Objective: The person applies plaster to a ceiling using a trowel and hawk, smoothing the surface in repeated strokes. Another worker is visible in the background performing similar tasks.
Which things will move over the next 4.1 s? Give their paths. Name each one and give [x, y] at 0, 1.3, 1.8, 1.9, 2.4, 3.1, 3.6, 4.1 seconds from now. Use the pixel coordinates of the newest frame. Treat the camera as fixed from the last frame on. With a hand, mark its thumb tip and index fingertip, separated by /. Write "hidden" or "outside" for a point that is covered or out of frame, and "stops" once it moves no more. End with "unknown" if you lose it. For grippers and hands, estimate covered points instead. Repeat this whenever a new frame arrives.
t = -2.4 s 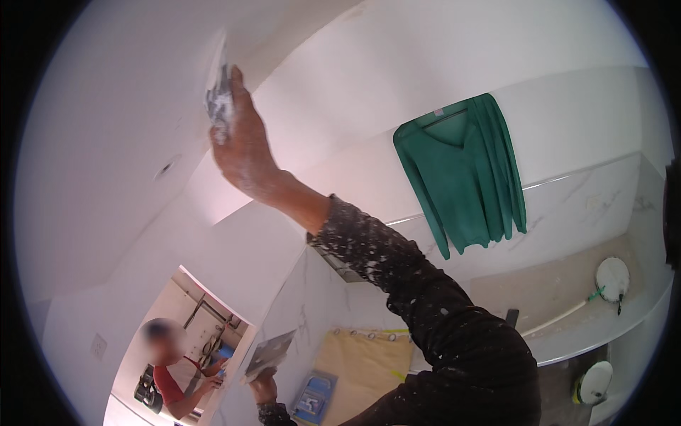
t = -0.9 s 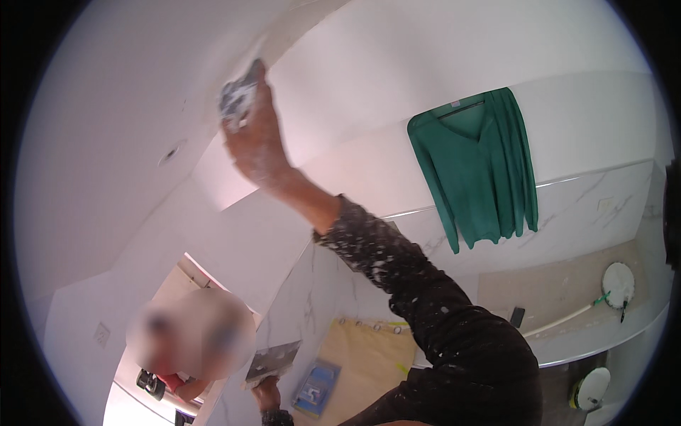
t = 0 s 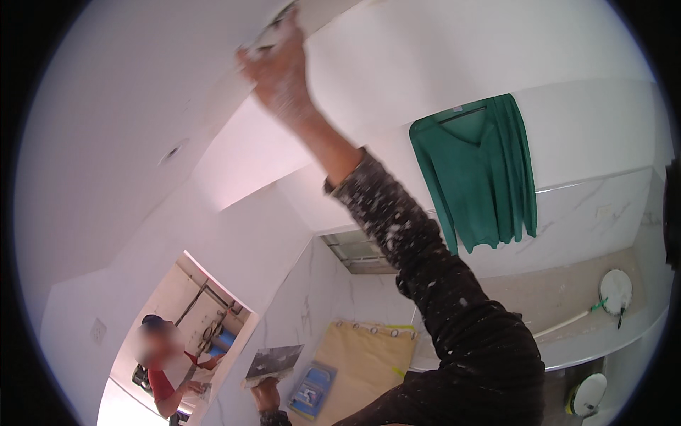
small metal putty knife: [272, 28] [251, 64] [248, 289] [269, 342] [273, 369] [335, 347] [352, 361] [359, 373]
wide wooden-handled plastering blade: [273, 364] [270, 382] [287, 381] [286, 384] [283, 405] [279, 423] [313, 418] [321, 422]
left hand: [275, 381]/[272, 374] [273, 397]/[274, 398] [285, 399]/[282, 391] [282, 399]/[283, 393] [285, 416]/[282, 412] outside outside/[318, 424] outside/[323, 425]
right hand: [234, 57]/[285, 16] [223, 88]/[267, 46] [270, 307]/[249, 290] [285, 334]/[256, 337] [280, 347]/[268, 367] [327, 337]/[327, 344] [352, 354]/[356, 355] [353, 367]/[360, 368]

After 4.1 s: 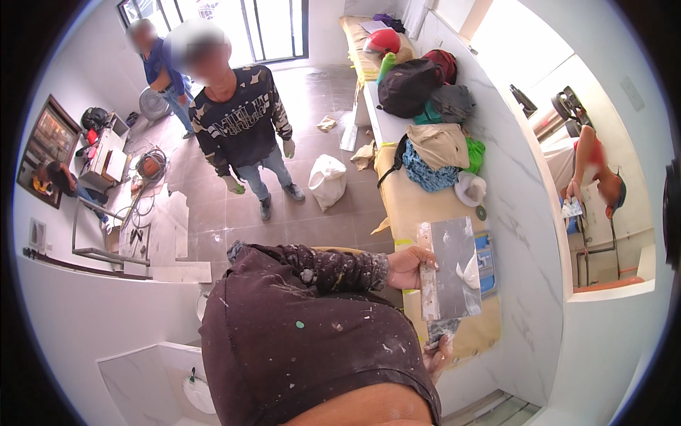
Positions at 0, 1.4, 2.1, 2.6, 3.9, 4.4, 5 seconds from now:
small metal putty knife: [442, 331] [512, 343] hidden hidden hidden hidden hidden
wide wooden-handled plastering blade: [448, 269] [516, 229] [519, 316] [526, 301] [527, 297] [526, 285] [522, 276]
left hand: [432, 266]/[444, 266] [484, 252]/[506, 244] [502, 314]/[518, 304] [517, 313]/[533, 312] [519, 302]/[531, 295] [516, 286]/[525, 285] [512, 269]/[517, 270]
right hand: [451, 335]/[443, 336] [507, 379]/[516, 369] unknown

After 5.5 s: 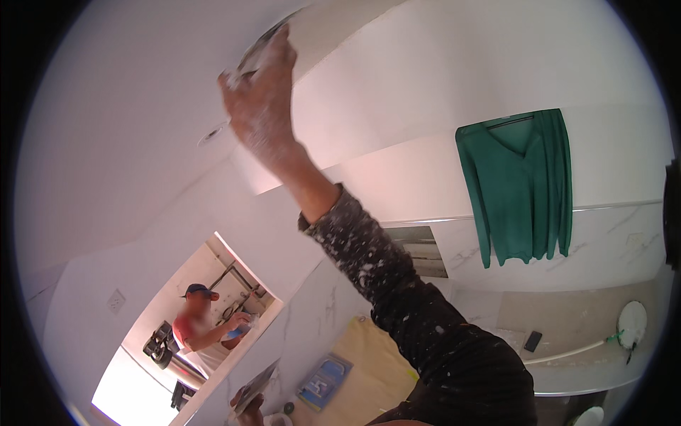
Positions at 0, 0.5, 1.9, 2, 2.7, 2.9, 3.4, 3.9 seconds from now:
small metal putty knife: [262, 46] [391, 27] [418, 21] [423, 12] outside outside [280, 278] [331, 230]
wide wooden-handled plastering blade: hidden hidden hidden hidden [281, 365] [278, 367] [276, 352] [287, 335]
right hand: [229, 73]/[278, 33] [365, 40]/[387, 13] [384, 28]/[411, 8] [391, 17]/[414, 2] outside [306, 2]/outside [292, 287]/[247, 264] [353, 238]/[324, 231]

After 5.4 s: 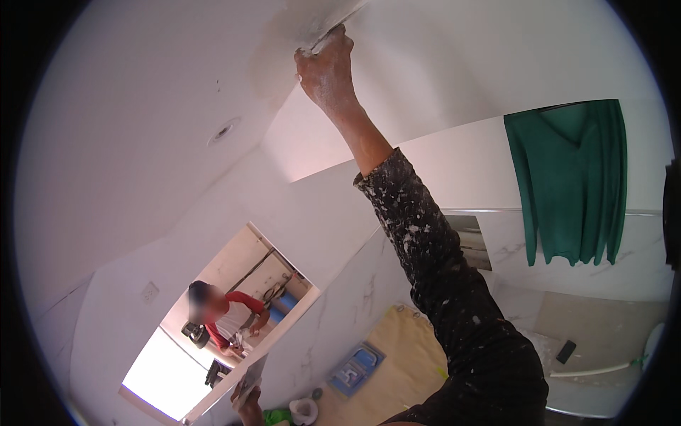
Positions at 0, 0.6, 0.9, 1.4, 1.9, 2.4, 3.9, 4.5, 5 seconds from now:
small metal putty knife: [328, 33] [235, 89] [325, 66] [367, 16] [277, 64] [354, 32] [305, 36] [318, 68] outside
right hand: [303, 56]/[313, 31] [218, 121]/[252, 78] [298, 93]/[342, 52] [347, 48]/[348, 25] [256, 90]/[304, 42] [322, 56]/[367, 28] [280, 61]/[333, 22] [285, 97]/[334, 48] [339, 16]/outside

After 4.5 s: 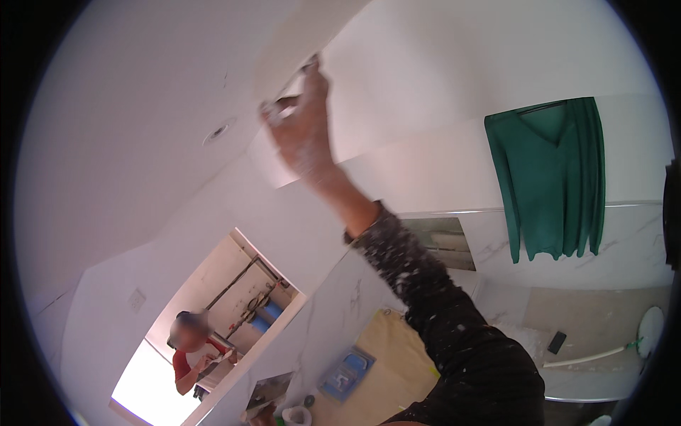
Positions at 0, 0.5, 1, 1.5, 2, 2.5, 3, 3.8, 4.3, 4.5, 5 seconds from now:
small metal putty knife: [297, 78] [348, 4] [229, 51] [268, 99] [291, 55] [200, 124] [260, 337] [444, 368] [407, 342] [407, 344] [402, 328]
wide wooden-handled plastering blade: hidden hidden hidden hidden hidden hidden [287, 392] [372, 370] [398, 371] [395, 372] [386, 358]
right hand: [263, 109]/[314, 57] [319, 23]/[356, 1] [202, 94]/[259, 26] [249, 129]/[288, 74] [267, 81]/[301, 46] [192, 157]/[222, 103] [300, 334]/[260, 336] [444, 370]/[449, 358] [403, 380]/[405, 365] [403, 386]/[406, 370] [396, 389]/[401, 376]

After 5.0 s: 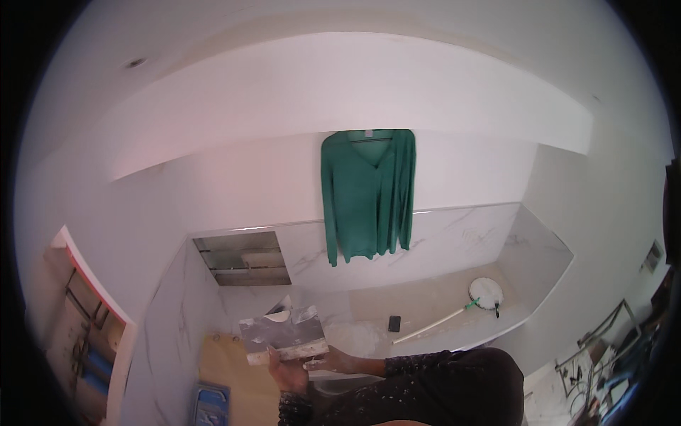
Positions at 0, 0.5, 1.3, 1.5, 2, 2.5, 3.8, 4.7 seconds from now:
small metal putty knife: [282, 306] [294, 291] [271, 317] [265, 338] [227, 404] outside outside outside
wide wooden-handled plastering blade: [283, 335] [298, 322] [318, 289] [317, 249] [186, 159] [191, 117] [301, 44] [253, 76]
left hand: [270, 349]/[279, 333] [286, 336]/[297, 322] [270, 349]/[283, 325] [253, 367]/[265, 343] outside/[229, 407] outside outside outside
right hand: [306, 365]/[300, 353] [321, 346]/[316, 348] [346, 289]/[330, 286] [336, 255]/[322, 252] [200, 162]/[196, 152] [191, 124]/[194, 116] [286, 45]/[297, 35] [239, 77]/[252, 67]

